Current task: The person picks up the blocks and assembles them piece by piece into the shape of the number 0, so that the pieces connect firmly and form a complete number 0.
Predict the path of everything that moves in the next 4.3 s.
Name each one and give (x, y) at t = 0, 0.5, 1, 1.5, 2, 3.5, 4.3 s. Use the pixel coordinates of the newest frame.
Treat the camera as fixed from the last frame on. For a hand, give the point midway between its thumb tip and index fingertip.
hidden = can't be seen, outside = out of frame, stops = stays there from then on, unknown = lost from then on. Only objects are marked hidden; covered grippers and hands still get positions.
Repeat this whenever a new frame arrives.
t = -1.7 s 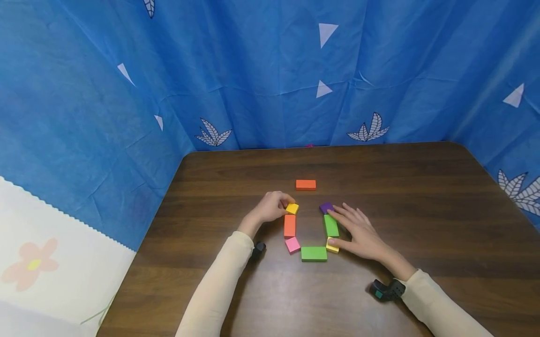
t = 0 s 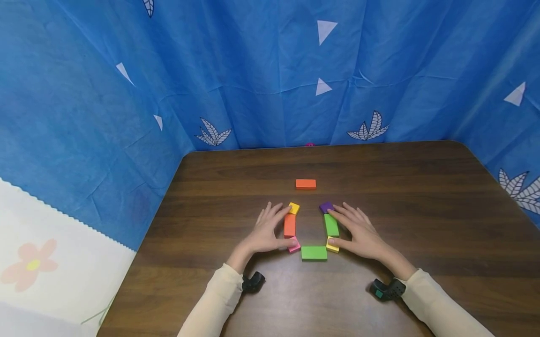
orange rectangular block: (305, 184) (305, 184) (305, 184) (305, 184) (305, 184) (309, 198) (308, 202)

